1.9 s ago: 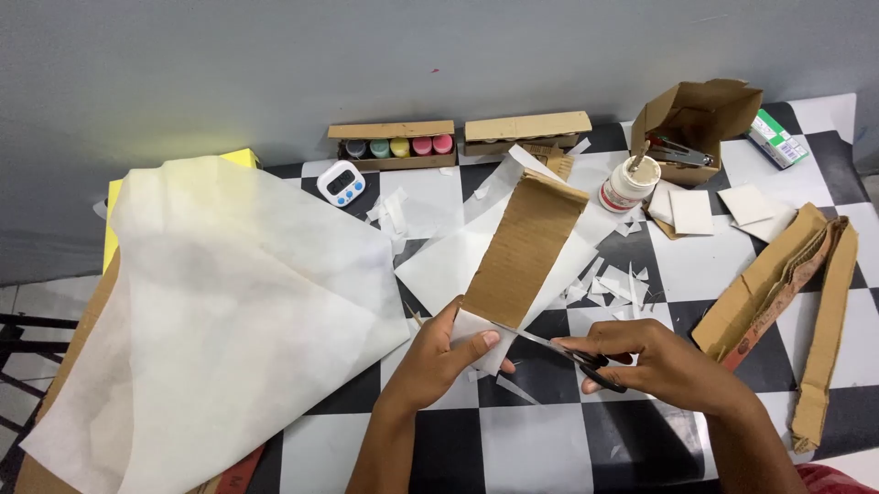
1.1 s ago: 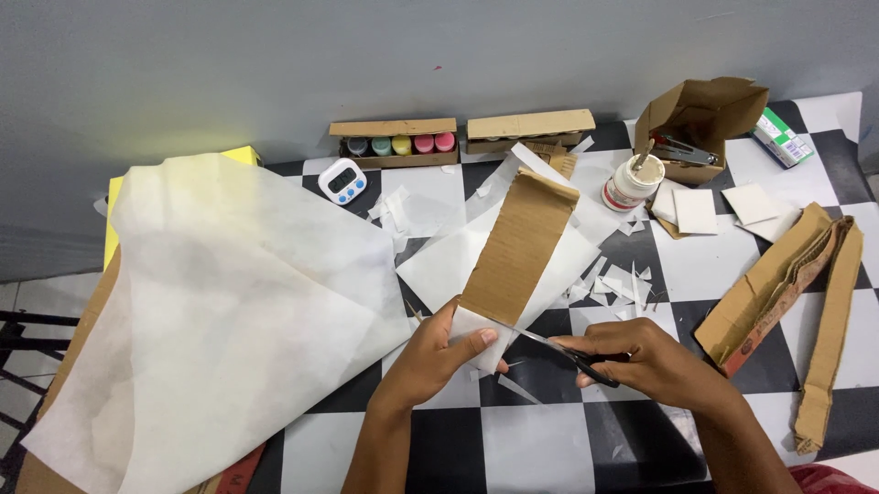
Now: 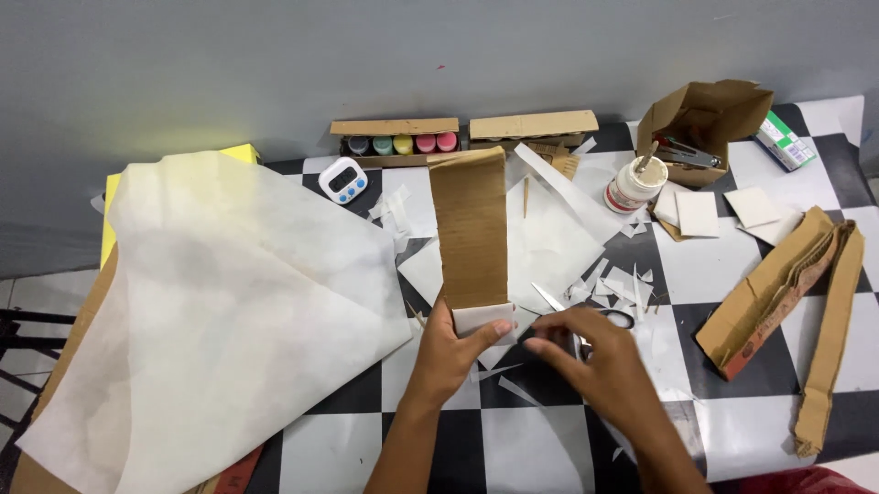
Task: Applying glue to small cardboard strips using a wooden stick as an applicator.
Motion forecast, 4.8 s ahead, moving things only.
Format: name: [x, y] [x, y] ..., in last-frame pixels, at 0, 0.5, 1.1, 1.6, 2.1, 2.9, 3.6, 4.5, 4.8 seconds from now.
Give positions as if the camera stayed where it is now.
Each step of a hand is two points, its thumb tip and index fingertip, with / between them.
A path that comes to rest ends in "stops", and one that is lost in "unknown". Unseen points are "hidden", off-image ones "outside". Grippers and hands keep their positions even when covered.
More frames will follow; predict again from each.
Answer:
black-handled scissors: [575, 324] [575, 324] [575, 324] [577, 331] [556, 350] [492, 248] [492, 257] [495, 283] [492, 282]
brown cardboard strip: [471, 239] [451, 249] [435, 244] [439, 240] [506, 241] [512, 142] [520, 177] [520, 213] [515, 212]
white paper-covered square: [483, 322] [591, 297] [688, 250] stops
left hand: [508, 324]/[483, 279] [477, 298]/[484, 275] [443, 288]/[439, 265] [443, 289]/[440, 273] [457, 284]/[458, 273] [449, 170]/[439, 172] [459, 196]/[453, 199] [464, 229]/[458, 227] [462, 229]/[456, 225]
right hand: [528, 348]/[534, 331] [619, 312]/[616, 313] [596, 362]/[601, 330] [598, 366]/[587, 334] [565, 398]/[544, 348] [484, 285]/[474, 234] [483, 294]/[481, 290] [482, 313]/[476, 279] [481, 311]/[476, 280]

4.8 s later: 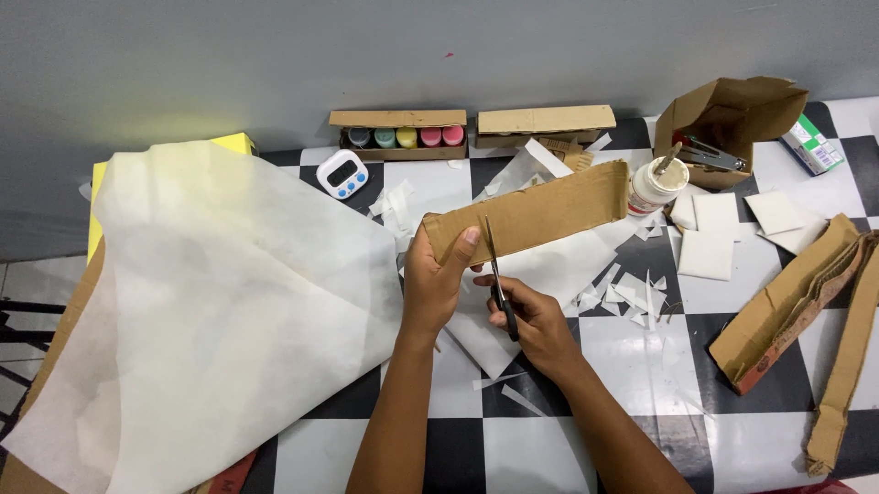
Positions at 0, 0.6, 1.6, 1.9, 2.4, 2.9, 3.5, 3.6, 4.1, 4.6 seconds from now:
black-handled scissors: [497, 281] [496, 280] [505, 274] [502, 270] [502, 273] [509, 270] [603, 312] [624, 310] [601, 313] [518, 285]
brown cardboard strip: [527, 214] [526, 213] [538, 219] [532, 217] [506, 215] stops
small brown cardboard square: hidden hidden hidden hidden hidden [470, 241] [416, 238] [411, 238] [436, 235] [447, 233]
left hand: [469, 228]/[462, 222] [471, 229]/[464, 225] [485, 234]/[474, 229] [482, 231]/[473, 226] [482, 230]/[473, 227] [490, 238]/[479, 234] [397, 223]/[425, 211] [397, 230]/[418, 222] [446, 234]/[427, 221] [459, 236]/[453, 231]
right hand: [485, 312]/[480, 279] [487, 311]/[484, 285] [493, 306]/[491, 275] [492, 305]/[492, 279] [492, 306]/[488, 279] [499, 299]/[496, 276] [595, 335]/[589, 292] [604, 347]/[609, 311] [598, 348]/[601, 312] [502, 331]/[502, 283]

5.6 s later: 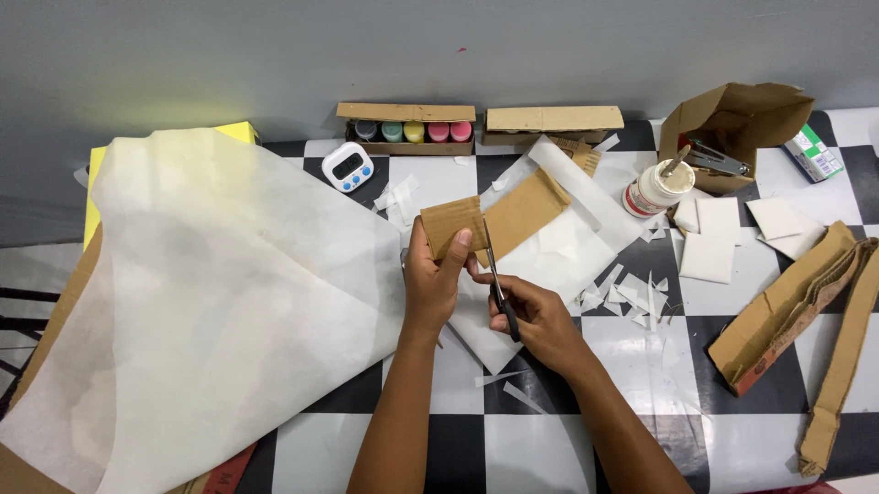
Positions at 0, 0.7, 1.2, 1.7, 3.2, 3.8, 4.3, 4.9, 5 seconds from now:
black-handled scissors: [496, 281] [494, 281] [494, 279] [493, 278] [496, 272] [524, 263] [633, 313] [652, 345] [668, 350]
small brown cardboard square: [453, 228] [456, 228] [455, 227] [455, 227] [465, 236] [475, 241] [454, 229] [449, 209] [449, 210]
left hand: [464, 230]/[460, 225] [467, 231]/[463, 227] [466, 231]/[463, 221] [466, 232]/[463, 221] [483, 231]/[482, 233] [490, 235]/[487, 239] [473, 234]/[464, 224] [453, 221]/[458, 232] [453, 222]/[454, 238]
right hand: [480, 320]/[478, 278] [483, 316]/[477, 278] [484, 311]/[481, 275] [481, 310]/[482, 279] [488, 306]/[490, 276] [507, 289]/[512, 261] [602, 346]/[616, 306] [633, 368]/[649, 340] [644, 343]/[645, 334]

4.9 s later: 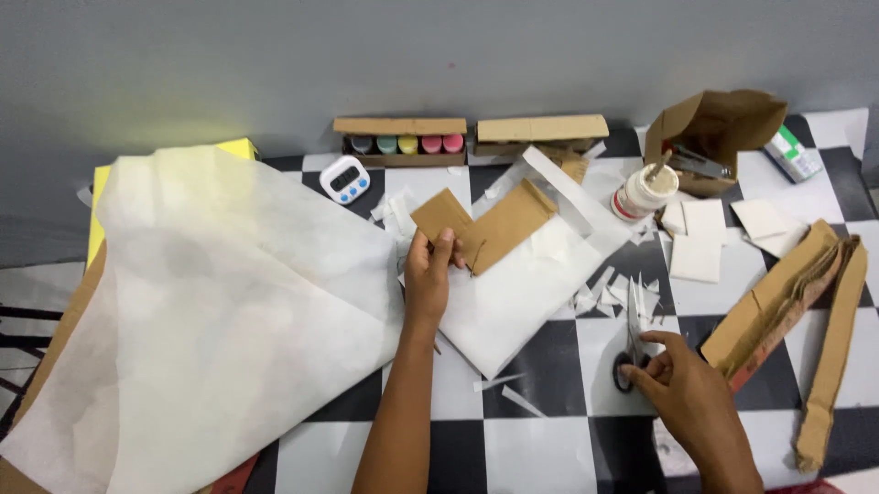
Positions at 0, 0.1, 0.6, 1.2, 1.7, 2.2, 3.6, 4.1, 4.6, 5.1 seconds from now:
brown cardboard strip: [510, 224] [510, 224] [510, 224] [498, 217] [494, 223] [486, 231] [463, 212] [461, 216] [441, 173] [419, 182]
small brown cardboard square: [442, 220] [443, 220] [452, 234] [442, 233] [441, 235] [440, 236] [467, 242] [479, 249] [463, 244] [450, 238]
long white paper sheet: [518, 270] [518, 270] [518, 270] [542, 254] [533, 271] [525, 275] [508, 278] [508, 276] [597, 188] [615, 261]
white paper-covered square with brown back: hidden hidden hidden hidden [545, 237] [545, 237] [698, 257] [668, 278] stops
thin wooden stick: hidden hidden hidden hidden hidden [509, 207] [509, 207] [509, 207] [538, 190] [525, 251]
left hand: [447, 230]/[452, 241] [447, 232]/[448, 247] [464, 242]/[461, 235] [457, 234]/[453, 227] [483, 261]/[473, 229] [452, 245]/[438, 222] [472, 253]/[470, 240] [487, 258]/[482, 262] [472, 255]/[467, 241] [461, 247]/[452, 221]
right hand: [626, 371]/[641, 343] [635, 345]/[637, 336] [573, 291]/[577, 289] [461, 276]/[452, 267] [550, 274]/[585, 238] [510, 317]/[487, 298] [683, 262]/[708, 240] [601, 241]/[609, 214] [791, 174]/[777, 154] [782, 286]/[763, 247]

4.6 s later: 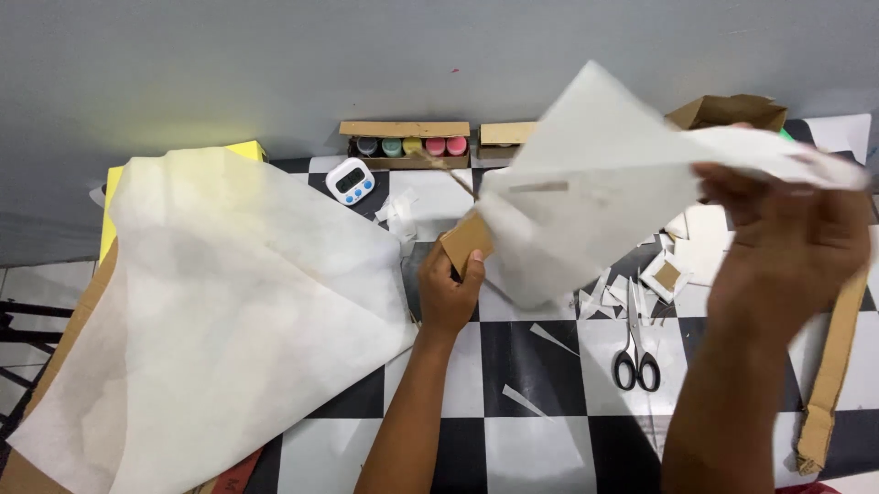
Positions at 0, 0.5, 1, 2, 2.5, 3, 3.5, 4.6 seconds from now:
brown cardboard strip: [445, 170] [421, 181] stops
small brown cardboard square: [467, 243] [454, 237] [476, 240] [428, 222] [484, 243] [487, 250] [493, 249] [581, 202]
long white paper sheet: [597, 185] [614, 256] [600, 261] [578, 270] [561, 249] [560, 250] [553, 285] [548, 271]
thin wooden stick: [540, 187] [532, 239] [522, 304] stops
left hand: [475, 254]/[470, 241] [465, 247]/[456, 221] [485, 248]/[476, 230] [439, 228]/[433, 225] [480, 246]/[488, 227] [492, 259]/[492, 239] [503, 249]/[502, 246] [524, 286]/[522, 278]
right hand: [789, 171]/[776, 152] [780, 281]/[762, 243] unknown

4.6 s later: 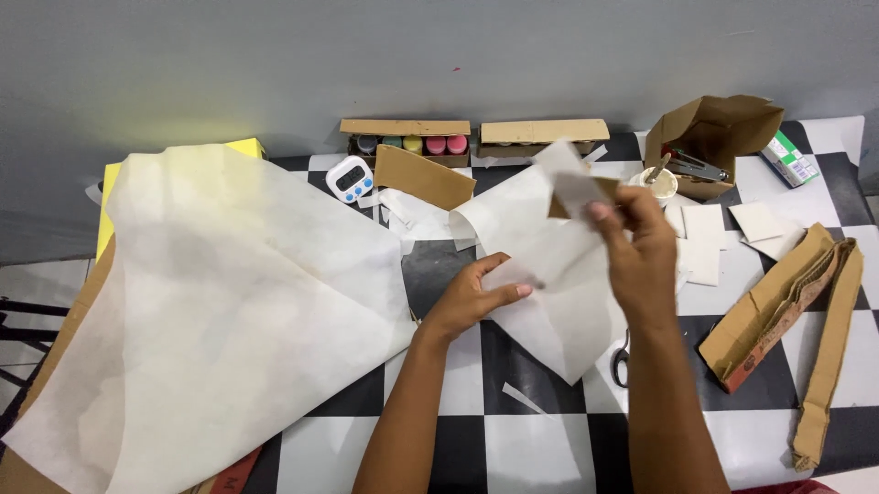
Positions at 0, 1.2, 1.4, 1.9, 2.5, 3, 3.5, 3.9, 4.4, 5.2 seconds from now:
small brown cardboard square: [582, 199] [677, 365] [578, 307] [544, 293] [559, 294] [549, 224] [595, 144] [594, 183] [546, 237] [575, 207]
long white paper sheet: [549, 268] [556, 233] [533, 153] [521, 201] [528, 209] [516, 215] [557, 212] [525, 235] [516, 271] [523, 205]
left hand: [525, 283]/[523, 275] [458, 152]/[472, 136] [437, 62]/[471, 46] [441, 216]/[437, 156] [465, 270]/[446, 260] [468, 281]/[447, 250] [499, 258]/[443, 256] [464, 219]/[476, 246] [507, 244]/[504, 163] [484, 182]/[479, 168]
right hand: [595, 207]/[598, 197] [703, 373]/[680, 348] [584, 316]/[585, 302] [546, 298]/[552, 290] [566, 290]/[569, 291] [564, 229]/[568, 224] [614, 145]/[607, 154] [594, 174]/[569, 174] [549, 222]/[552, 232] [595, 193]/[594, 209]

